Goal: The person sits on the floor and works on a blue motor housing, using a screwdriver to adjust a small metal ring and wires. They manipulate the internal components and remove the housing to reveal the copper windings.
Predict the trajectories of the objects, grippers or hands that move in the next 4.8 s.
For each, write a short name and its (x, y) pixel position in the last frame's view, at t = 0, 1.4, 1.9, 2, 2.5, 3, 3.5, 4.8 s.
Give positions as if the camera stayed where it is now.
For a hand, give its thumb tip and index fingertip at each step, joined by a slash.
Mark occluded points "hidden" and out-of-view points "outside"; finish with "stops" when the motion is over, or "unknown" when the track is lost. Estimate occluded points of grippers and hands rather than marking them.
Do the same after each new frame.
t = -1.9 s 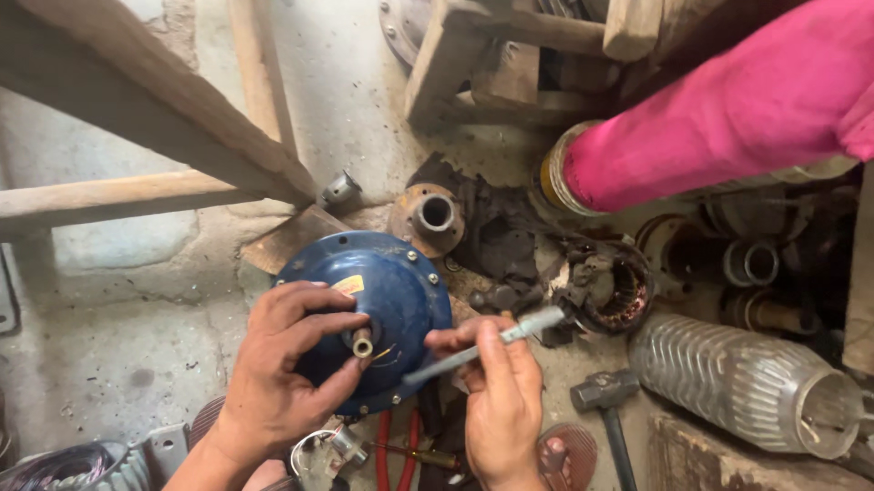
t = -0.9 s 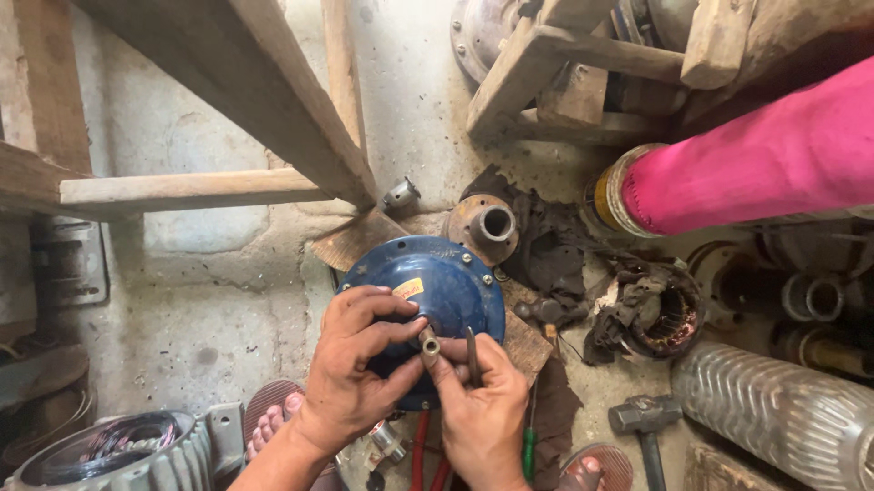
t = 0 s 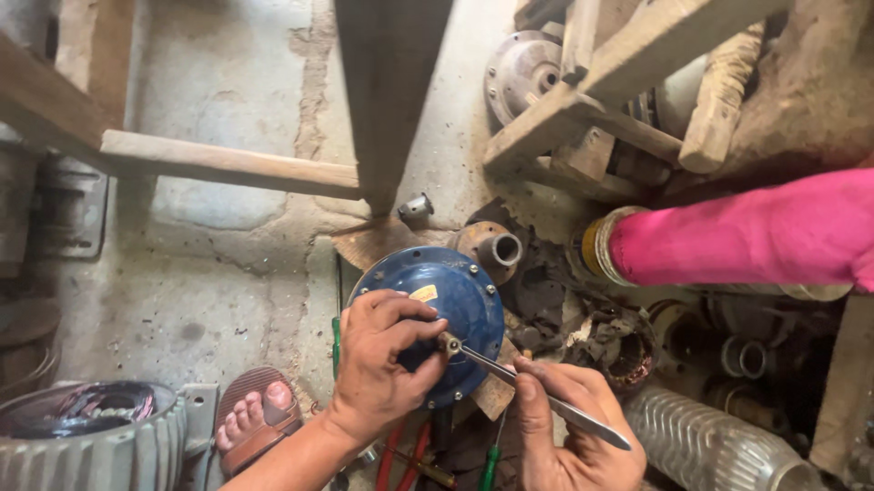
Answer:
blue round motor housing: (425, 326) (383, 256) (380, 233) (378, 232) (383, 220) (396, 211) (414, 205) (480, 212)
steel tweezers: (546, 398) (522, 274) (523, 229) (507, 222) (493, 201) (514, 200) (532, 211) (564, 240)
left hand: (437, 352)/(441, 327) (415, 275)/(407, 260) (408, 254)/(401, 236) (407, 251)/(399, 236) (410, 239)/(404, 222) (421, 230)/(416, 213) (437, 227)/(434, 209) (489, 244)/(496, 223)
right hand: (522, 371)/(528, 357) (514, 266)/(511, 267) (513, 229)/(512, 228) (497, 219)/(498, 221) (482, 204)/(486, 214) (509, 194)/(500, 212) (524, 206)/(515, 218) (574, 241)/(547, 244)

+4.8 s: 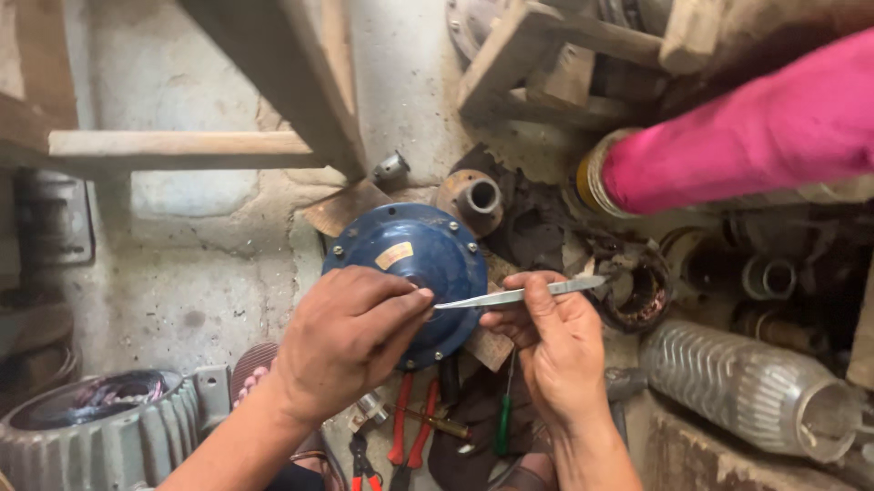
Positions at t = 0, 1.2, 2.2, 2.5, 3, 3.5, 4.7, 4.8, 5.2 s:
blue round motor housing: (406, 284) (406, 310) (425, 304) (423, 302) (425, 307) (378, 305) (366, 301) (367, 300) (361, 293)
steel tweezers: (519, 295) (400, 334) (418, 331) (421, 329) (536, 358) (496, 390) stops
left hand: (422, 319)/(425, 297) (384, 331)/(389, 318) (396, 320)/(401, 317) (398, 318)/(398, 317) (402, 354)/(409, 306) (369, 344)/(357, 290) (378, 344)/(353, 338) (378, 335)/(352, 330) (374, 333)/(351, 325)
right hand: (539, 283)/(510, 285) (402, 364)/(406, 324) (417, 353)/(426, 314) (418, 349)/(429, 312) (534, 364)/(543, 353) (403, 336)/(411, 328) (422, 297)/(423, 297) (416, 305)/(419, 303) (522, 313)/(503, 307)

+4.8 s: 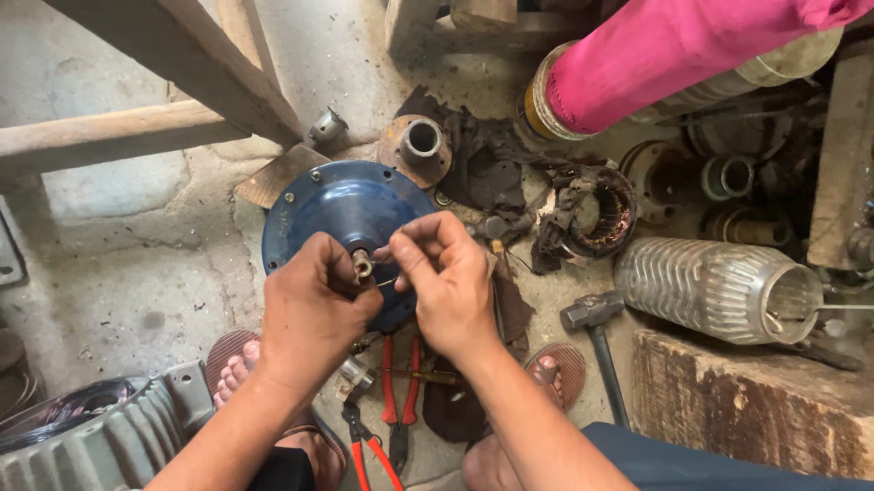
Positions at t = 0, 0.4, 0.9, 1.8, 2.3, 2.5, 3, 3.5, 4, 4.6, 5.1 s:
blue round motor housing: (351, 247) (343, 241) (323, 241) (322, 239) (329, 238) (333, 235) (341, 231) (328, 238) stops
left hand: (368, 279)/(342, 278) (364, 277)/(339, 273) (347, 273)/(323, 273) (336, 273)/(311, 282) (346, 269)/(322, 275) (349, 272)/(329, 274) (347, 259)/(360, 226) (353, 258)/(354, 232) (323, 258)/(337, 230) stops
right hand: (400, 243)/(403, 241) (499, 222)/(480, 221) (379, 239)/(380, 230) (352, 267)/(353, 254) (358, 263)/(354, 250) (364, 258)/(373, 230) (370, 256)/(387, 234) (384, 240)/(383, 230) (362, 265)/(364, 258) stops

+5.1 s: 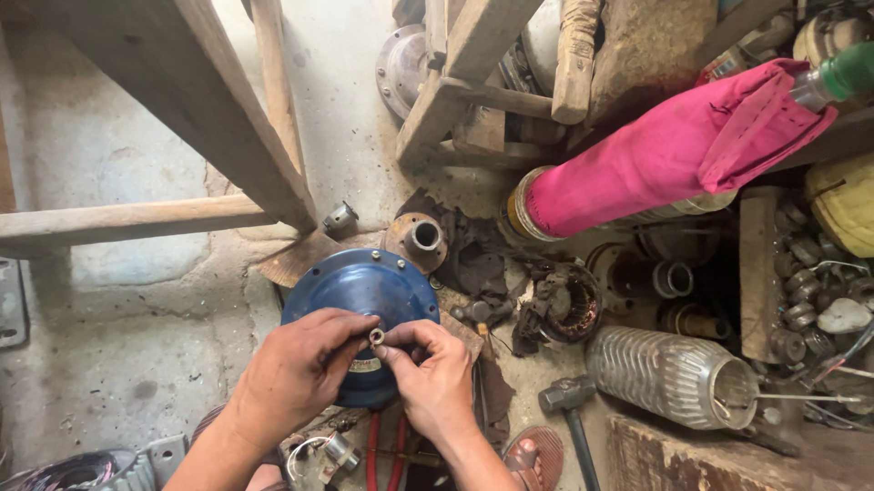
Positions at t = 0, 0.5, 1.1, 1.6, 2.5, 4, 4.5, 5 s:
blue round motor housing: (361, 327) (360, 326) (365, 322) (365, 320) (364, 319) (351, 354) (366, 406) (366, 475)
left hand: (361, 345)/(370, 319) (364, 347)/(373, 322) (373, 336)/(376, 323) (362, 352)/(375, 316) (357, 335)/(376, 315) (337, 373)/(343, 362) (334, 406)/(328, 393) outside/(348, 478)
right hand: (383, 351)/(386, 344) (385, 348)/(389, 342) (392, 344)/(391, 337) (390, 344)/(389, 335) (394, 339)/(395, 331) (357, 389)/(384, 352) (353, 488)/(373, 378) outside

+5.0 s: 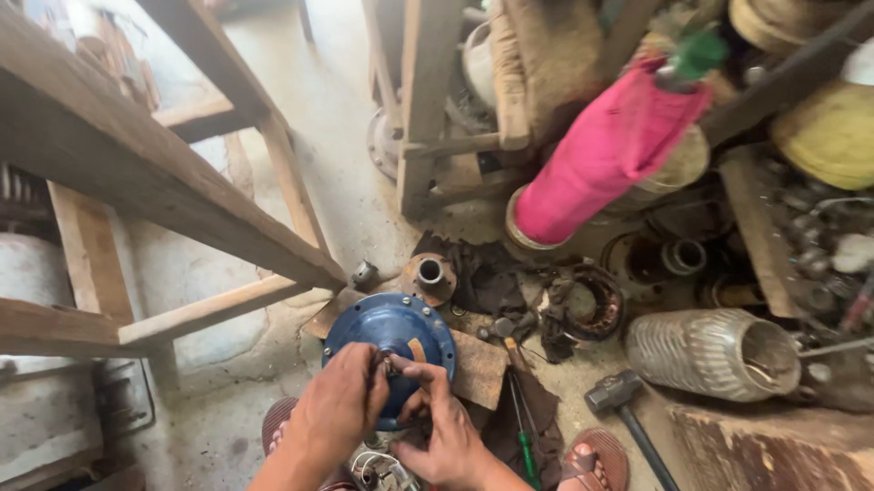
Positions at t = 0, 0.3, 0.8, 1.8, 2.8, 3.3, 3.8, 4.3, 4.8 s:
blue round motor housing: (389, 359) (396, 362) (374, 366) (378, 364) (384, 357) (382, 354) (372, 356) (368, 354) (346, 360)
steel tweezers: (526, 406) (526, 406) (526, 406) (526, 406) (526, 406) (526, 406) (527, 408) (527, 409) (489, 371)
left hand: (386, 371)/(377, 358) (398, 394)/(396, 368) (374, 399)/(367, 371) (390, 383)/(379, 360) (393, 381)/(395, 357) (389, 379)/(388, 355) (384, 369)/(385, 357) (371, 365)/(372, 354) (336, 382)/(337, 367)
right hand: (397, 448)/(409, 373) (412, 463)/(424, 386) (385, 457)/(394, 394) (387, 453)/(400, 392) (402, 436)/(409, 392) (395, 364)/(417, 356) (425, 389)/(448, 357) (534, 435)/(541, 416) (501, 392)/(494, 375)

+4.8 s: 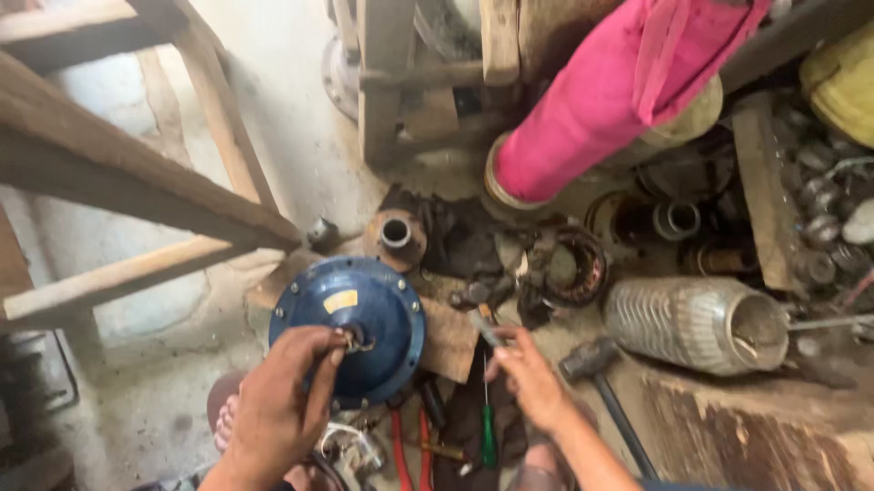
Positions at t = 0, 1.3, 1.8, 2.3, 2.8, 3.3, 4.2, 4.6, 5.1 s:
blue round motor housing: (347, 330) (330, 339) (331, 338) (334, 335) (339, 332) (340, 324) (313, 332) stops
steel tweezers: (488, 333) (355, 344) (355, 342) (364, 334) (381, 354) (403, 377) stops
left hand: (337, 353)/(337, 338) (308, 370)/(306, 359) (309, 369)/(306, 357) (309, 370)/(305, 357) (332, 372)/(329, 356) (364, 352)/(352, 305) (334, 362)/(326, 325) (334, 357)/(324, 319) (320, 351)/(323, 323)
right hand: (501, 353)/(492, 336) (354, 352)/(351, 344) (353, 354)/(353, 351) (353, 351)/(354, 347) (455, 322)/(447, 321) (399, 352)/(397, 325) (401, 312)/(402, 302) (361, 332)/(365, 324) (359, 310)/(369, 306)

